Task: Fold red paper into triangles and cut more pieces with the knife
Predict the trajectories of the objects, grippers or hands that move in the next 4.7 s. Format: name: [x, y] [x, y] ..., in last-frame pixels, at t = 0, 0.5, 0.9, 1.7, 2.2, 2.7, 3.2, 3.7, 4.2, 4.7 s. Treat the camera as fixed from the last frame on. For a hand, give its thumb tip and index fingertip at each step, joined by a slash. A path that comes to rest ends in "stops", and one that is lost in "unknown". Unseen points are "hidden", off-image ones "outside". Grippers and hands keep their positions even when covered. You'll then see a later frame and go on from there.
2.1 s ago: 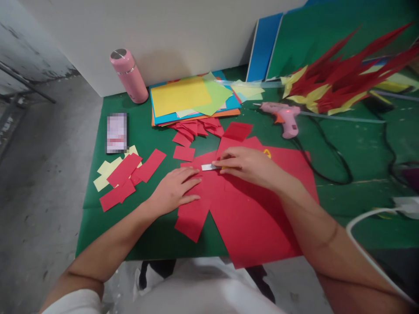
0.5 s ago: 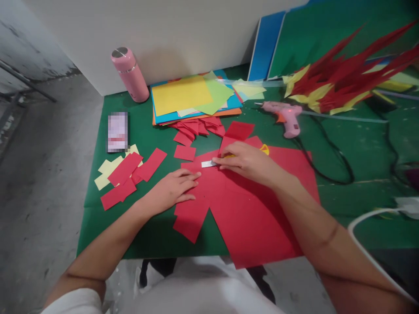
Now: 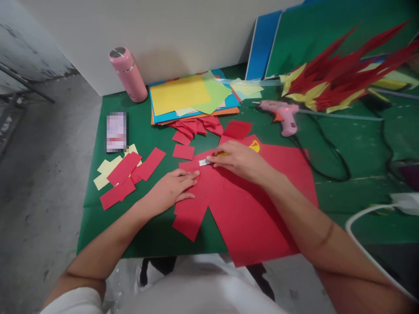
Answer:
yellow utility knife: [221, 156] [217, 156] [214, 155] [228, 148] [232, 148] [227, 171] stops
red paper strip: [234, 133] [234, 133] [234, 133] [234, 133] [234, 133] [234, 133] [234, 133] [234, 140] [230, 143] [206, 159]
red paper rectangle: [151, 164] [151, 164] [151, 164] [151, 164] [151, 170] [152, 176] [142, 176] [134, 176] stops
red paper rectangle: [117, 194] [117, 194] [117, 194] [117, 194] [117, 194] [112, 197] [110, 194] stops
small red paper piece: hidden hidden hidden [183, 150] [183, 152] [183, 152] [183, 152] [183, 152] [184, 153] [163, 148]
left hand: [196, 197]/[197, 184] [196, 196]/[197, 186] [196, 196]/[196, 186] [194, 183]/[191, 155] [172, 167]/[158, 148] [149, 161]/[150, 140] [152, 173]/[141, 146] [175, 167]/[175, 149] [180, 165]/[184, 153] [186, 176]/[186, 171]
right hand: [214, 161]/[207, 160] [210, 161]/[204, 161] [206, 160]/[200, 159] [216, 150]/[210, 146] [225, 152]/[218, 148] [221, 175]/[215, 168] [243, 134]/[248, 123] [247, 131]/[248, 131] [245, 128]/[255, 131] [224, 142]/[230, 143]

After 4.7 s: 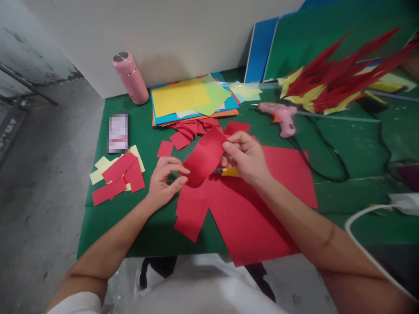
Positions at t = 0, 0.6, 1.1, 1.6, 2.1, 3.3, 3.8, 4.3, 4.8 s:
red paper strip: [205, 157] [190, 174] [186, 181] [190, 187] [191, 190] [176, 174] [178, 177] [186, 179] [189, 181]
left hand: [186, 176]/[186, 171] [182, 163]/[179, 156] [187, 166]/[189, 168] [193, 170]/[195, 171] [196, 173]/[192, 177] [172, 157]/[170, 155] [176, 158]/[175, 158] [187, 172]/[189, 166] [190, 182]/[200, 179]
right hand: [223, 143]/[229, 144] [202, 169]/[199, 173] [198, 177]/[195, 172] [196, 170]/[201, 177] [195, 174]/[197, 178] [223, 172]/[215, 168] [217, 173]/[208, 171] stops

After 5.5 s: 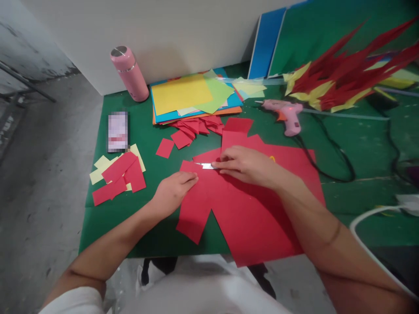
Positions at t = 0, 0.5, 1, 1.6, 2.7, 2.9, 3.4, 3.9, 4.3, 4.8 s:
yellow utility knife: [230, 164] [220, 161] [225, 160] [229, 160] [239, 155] stops
red paper strip: [191, 181] [191, 182] [191, 182] [192, 185] [192, 218] stops
red paper strip: [235, 133] [235, 133] [235, 133] [235, 133] [239, 137] [242, 134] [249, 130] [198, 180] [194, 186] [197, 186]
left hand: [192, 183]/[199, 179] [193, 183]/[199, 179] [186, 182]/[202, 174] [185, 178]/[181, 151] [187, 177]/[195, 171] [186, 174]/[194, 169] [180, 164]/[185, 155] [185, 165]/[187, 156] [189, 167]/[183, 157] [193, 171]/[188, 161]
right hand: [220, 169]/[212, 168] [209, 165]/[203, 162] [216, 160]/[210, 156] [220, 158]/[215, 155] [249, 126]/[246, 132] [254, 122]/[246, 114] [259, 121]/[261, 113] [205, 165]/[199, 164] [207, 171]/[187, 168] [196, 169]/[198, 172]

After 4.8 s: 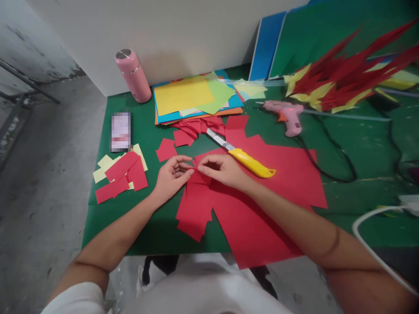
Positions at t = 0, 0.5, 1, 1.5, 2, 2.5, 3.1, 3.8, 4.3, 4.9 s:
yellow utility knife: [240, 154] [240, 154] [240, 154] [240, 154] [240, 154] [240, 154] [238, 153] [238, 164] stops
red paper strip: [199, 184] [199, 185] [197, 188] [189, 182] [194, 190] [200, 176] [199, 179] stops
left hand: [195, 171]/[190, 160] [196, 171]/[192, 163] [197, 172]/[190, 174] [187, 163]/[182, 166] [196, 171]/[193, 172] [200, 183]/[203, 178] [204, 190]/[203, 178] [202, 188]/[200, 170] [202, 189]/[207, 175] [202, 189]/[206, 176]
right hand: [198, 168]/[200, 171] [198, 170]/[201, 173] [199, 174]/[204, 179] [217, 156]/[221, 161] [199, 173]/[205, 180] [204, 162]/[207, 164] [233, 159]/[232, 150] [237, 169]/[224, 166] [228, 171]/[217, 164] [228, 167]/[218, 165]

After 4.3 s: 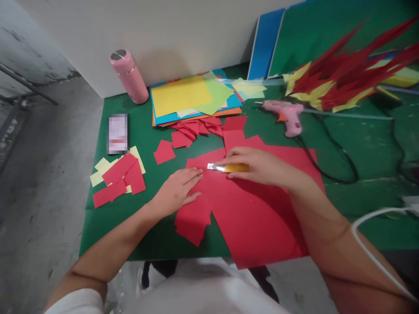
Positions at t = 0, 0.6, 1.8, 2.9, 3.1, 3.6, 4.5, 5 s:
yellow utility knife: [232, 167] [234, 167] [232, 163] [226, 158] stops
red paper strip: [198, 182] [198, 183] [197, 184] [198, 185] [197, 186] [195, 192] [190, 218] [190, 218]
red paper strip: [234, 132] [234, 132] [234, 132] [234, 132] [234, 132] [235, 131] [254, 121] [203, 165]
left hand: [200, 192]/[206, 177] [200, 192]/[205, 178] [204, 197]/[204, 180] [200, 195]/[196, 167] [203, 196]/[185, 161] [205, 199]/[197, 159] [191, 178]/[195, 173] [183, 164]/[183, 154]
right hand: [227, 174]/[215, 165] [226, 169]/[217, 167] [226, 167]/[216, 167] [225, 160]/[215, 153] [225, 162]/[217, 153] [239, 136]/[243, 117] [274, 111]/[280, 112] [210, 153]/[215, 144]

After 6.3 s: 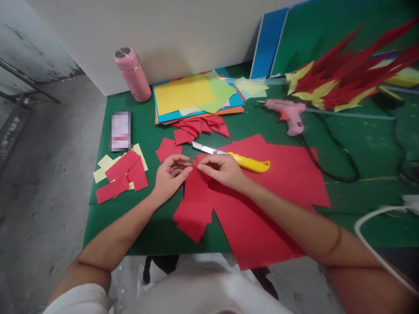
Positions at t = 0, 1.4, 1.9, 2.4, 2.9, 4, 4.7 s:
yellow utility knife: [231, 157] [231, 157] [231, 157] [230, 156] [240, 165] [229, 153] [229, 152]
left hand: [193, 167]/[187, 160] [195, 167]/[190, 167] [186, 160]/[181, 163] [195, 174]/[194, 162] [199, 179]/[198, 160] [197, 184]/[204, 176] [195, 179]/[203, 175]
right hand: [197, 166]/[200, 171] [199, 167]/[203, 174] [211, 160]/[214, 168] [224, 159]/[219, 152] [237, 170]/[227, 168] [225, 158]/[215, 160] [227, 157]/[217, 158]

